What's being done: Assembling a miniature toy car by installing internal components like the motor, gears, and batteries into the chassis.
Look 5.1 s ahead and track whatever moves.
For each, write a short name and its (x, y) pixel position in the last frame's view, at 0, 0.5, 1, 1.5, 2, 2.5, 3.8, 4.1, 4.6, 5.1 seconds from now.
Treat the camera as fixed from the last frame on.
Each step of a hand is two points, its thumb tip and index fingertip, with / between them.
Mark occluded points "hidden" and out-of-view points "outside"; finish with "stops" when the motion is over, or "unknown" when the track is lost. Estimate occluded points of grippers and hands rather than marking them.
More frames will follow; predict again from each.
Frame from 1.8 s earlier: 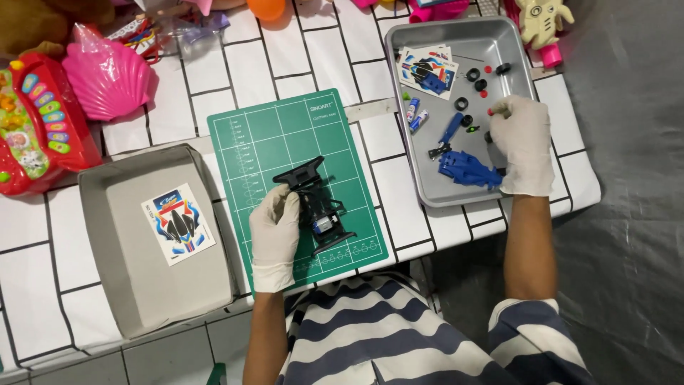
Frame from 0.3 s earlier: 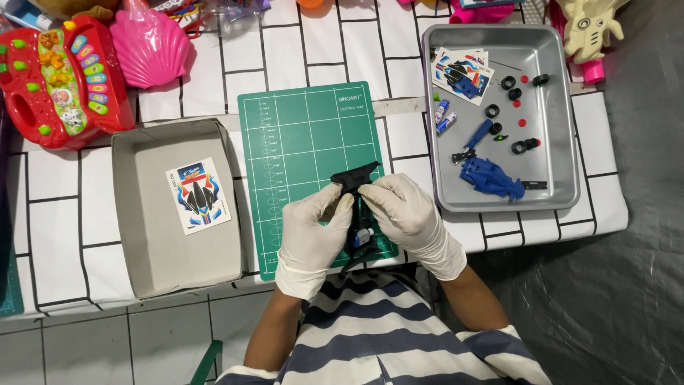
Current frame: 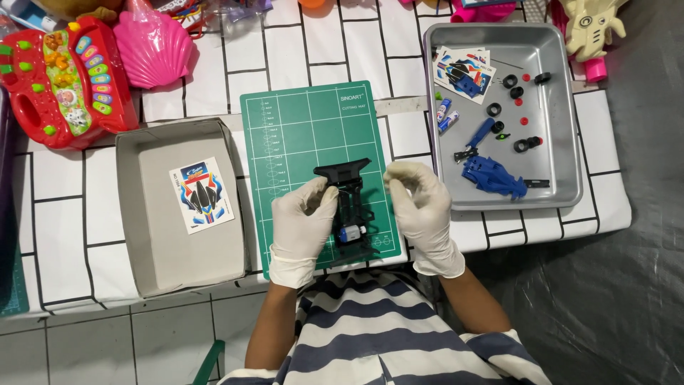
black toy car chassis: (348, 210) (342, 216) (345, 212) (314, 204) (317, 202) (327, 201) (339, 201) (338, 204) stops
narrow black gear cover: (538, 183) (538, 183) (538, 183) hidden hidden hidden (474, 161) (362, 175) (328, 187) hidden
left hand: (330, 191)/(334, 191) (325, 198)/(331, 201) (326, 196)/(326, 182) (292, 187)/(287, 182) (296, 189)/(293, 183) (307, 187)/(301, 180) (325, 191)/(316, 176) (322, 194)/(314, 176) (328, 191)/(323, 170) (316, 196)/(314, 176)
right hand: (392, 180)/(389, 170) (342, 194)/(349, 164) (339, 193)/(348, 156) (503, 130)/(515, 122) (507, 137)/(508, 131) (508, 141)/(509, 134) (459, 175)/(467, 161) (357, 183)/(358, 164) (335, 183)/(333, 167) (349, 184)/(358, 165)

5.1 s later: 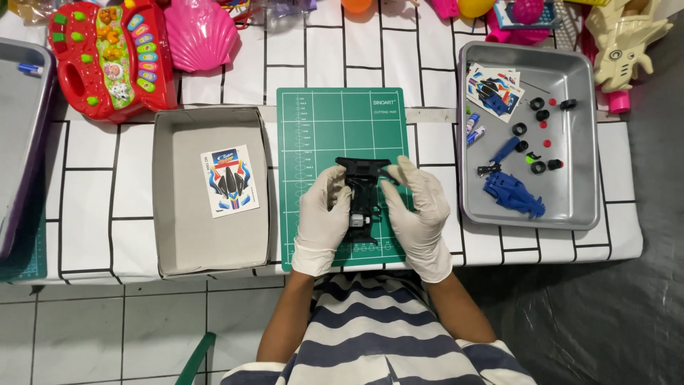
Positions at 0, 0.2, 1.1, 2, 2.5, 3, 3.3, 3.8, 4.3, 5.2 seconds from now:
black toy car chassis: (361, 201) (365, 199) (366, 207) (371, 212) (377, 211) (390, 221) (393, 223) (398, 226) (397, 227) (389, 230)
left hand: (345, 189)/(345, 170) (348, 190)/(350, 169) (355, 185)/(356, 176) (358, 193)/(357, 181) (364, 200)/(366, 180) (391, 220)/(388, 195) (399, 222)/(393, 197) (395, 217)/(398, 210) (387, 214)/(391, 203) (377, 211)/(376, 210)
right hand: (383, 180)/(396, 161) (379, 186)/(398, 157) (367, 189)/(374, 176) (384, 192)/(389, 184) (387, 199)/(394, 189) (401, 217)/(406, 213) (398, 217)/(404, 213) (402, 212)/(409, 216) (407, 220)/(408, 215) (399, 219)/(401, 216)

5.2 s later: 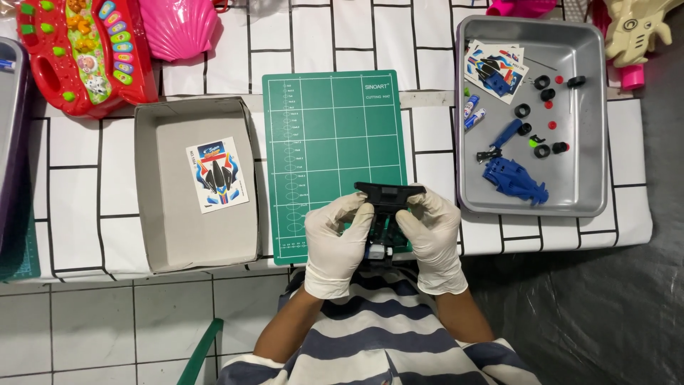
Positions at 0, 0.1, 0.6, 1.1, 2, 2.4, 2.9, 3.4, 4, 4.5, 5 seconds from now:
black toy car chassis: (384, 222) (385, 223) (381, 221) (358, 209) (362, 208) (351, 179) (346, 174) (384, 189) (388, 201) (388, 204) (378, 207)
black motor cover clip: (488, 155) (488, 155) (488, 155) (488, 155) (488, 155) (488, 155) (505, 154) (412, 192) (415, 205) (413, 206) hidden
left hand: (370, 204)/(368, 203) (371, 205)/(370, 202) (366, 196)/(366, 208) (341, 176)/(340, 187) (377, 223)/(376, 186) (362, 188)/(346, 159) (323, 176)/(342, 180) (352, 191)/(374, 194) (363, 204)/(384, 207) (368, 208)/(389, 218) (351, 214)/(369, 205)
right hand: (395, 210)/(397, 206) (404, 207)/(404, 202) (404, 196)/(401, 189) (399, 198)/(395, 171) (378, 225)/(377, 179) (461, 175)/(472, 148) (494, 156)/(512, 146) (399, 201)/(408, 166) (390, 213)/(389, 176) (379, 216)/(385, 178) (380, 216)/(384, 186)

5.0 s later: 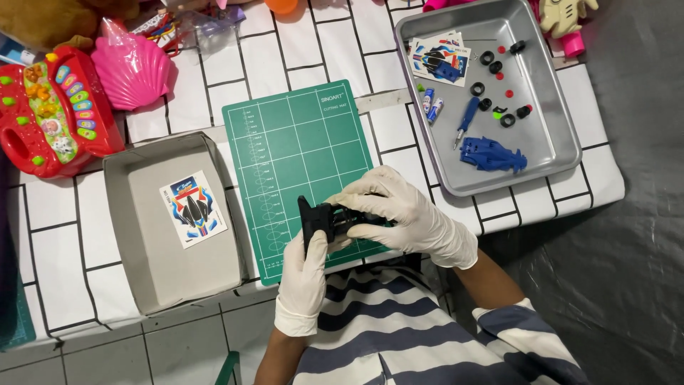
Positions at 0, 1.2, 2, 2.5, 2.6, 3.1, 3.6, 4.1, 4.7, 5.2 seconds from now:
black toy car chassis: (342, 219) (335, 219) (326, 203) (330, 203) (329, 202) (331, 201) (333, 199) stops
black rubber tire: (508, 120) (508, 120) (508, 120) (508, 120) (507, 116) (504, 101) (492, 104) hidden hidden hidden
left hand: (320, 231)/(338, 218) (313, 228)/(335, 225) (301, 216)/(261, 181) (305, 208)/(283, 180) (300, 204)/(276, 177) (294, 205)/(279, 184) (295, 204)/(285, 184) stops
right hand: (344, 228)/(338, 200) (333, 230)/(328, 199) (337, 206)/(339, 181) (417, 152)/(419, 146) (478, 123)/(472, 120) (508, 108)/(501, 89) (494, 107)/(483, 95) (519, 136)/(490, 100) (508, 129)/(485, 102) (493, 127)/(481, 102)

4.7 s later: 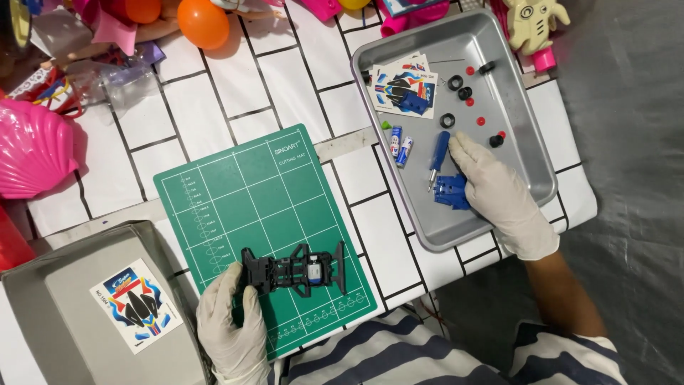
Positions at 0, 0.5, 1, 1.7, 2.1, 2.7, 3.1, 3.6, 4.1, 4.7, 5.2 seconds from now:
black toy car chassis: (294, 271) (296, 273) (295, 274) (298, 284) (299, 284) (299, 287) (298, 283) (297, 283) (296, 279) (297, 287) (299, 287)
black wheel hub: (496, 140) (496, 140) (496, 140) (498, 140) (499, 140) (470, 115) (450, 117) hidden hidden hidden (459, 130)
black rubber tire: (447, 121) (447, 121) (447, 121) (447, 121) (447, 121) (447, 121) (447, 117) hidden hidden hidden (459, 129)
left hand: (248, 286)/(234, 268) (250, 289)/(236, 269) (246, 292)/(236, 272) (249, 303)/(239, 283) (250, 303)/(239, 283) (246, 307)/(236, 287) (246, 303)/(237, 283) (247, 303)/(238, 284) (247, 301)/(238, 282) (249, 307)/(241, 287) (250, 307)/(241, 287)
right hand: (476, 169)/(450, 139) (460, 176)/(446, 148) (477, 183)/(455, 161) (518, 170)/(485, 146) (502, 149)/(490, 136) (473, 127)/(462, 120) (460, 126)/(448, 108) (488, 143)/(457, 131) (480, 152)/(447, 118) (501, 128)/(468, 119) (473, 130)/(462, 128)

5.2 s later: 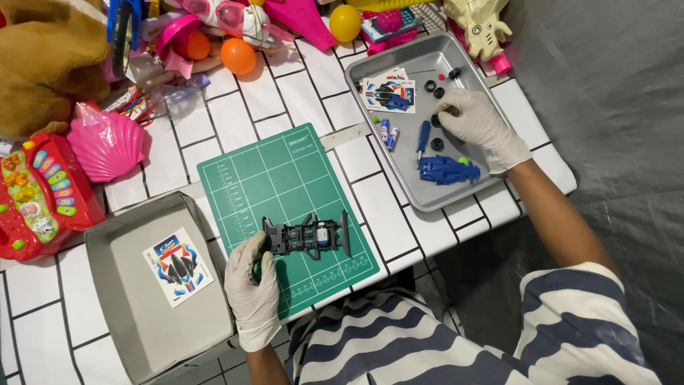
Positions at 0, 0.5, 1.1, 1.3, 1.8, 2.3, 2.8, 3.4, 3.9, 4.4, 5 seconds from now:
black wheel hub: (439, 93) (440, 89) (435, 76) (429, 81) (428, 86) hidden hidden (437, 116) (438, 113) (438, 113) hidden
black rubber tire: (430, 86) (430, 86) (430, 86) (430, 86) (428, 88) hidden hidden (437, 116) (438, 113) (438, 113) hidden
black wheel with axle: (454, 73) (454, 73) (454, 73) (454, 73) (454, 73) (454, 73) (454, 73) (454, 73) (449, 77) (401, 71) (373, 71)
left hand: (266, 252)/(260, 234) (266, 252)/(260, 234) (264, 254)/(257, 235) (264, 254)/(257, 235) (264, 254)/(257, 234) (265, 246)/(261, 232) (258, 237)/(252, 227) (260, 250)/(256, 234) stops
right hand: (443, 113)/(434, 113) (439, 94)/(434, 84) (438, 78)/(429, 75) (433, 77)/(422, 75) (433, 86)/(424, 82) (459, 98)/(425, 78) (450, 104)/(420, 77) (438, 112)/(429, 112) (452, 73)/(455, 76) (396, 77)/(390, 71) (373, 72)/(364, 71)

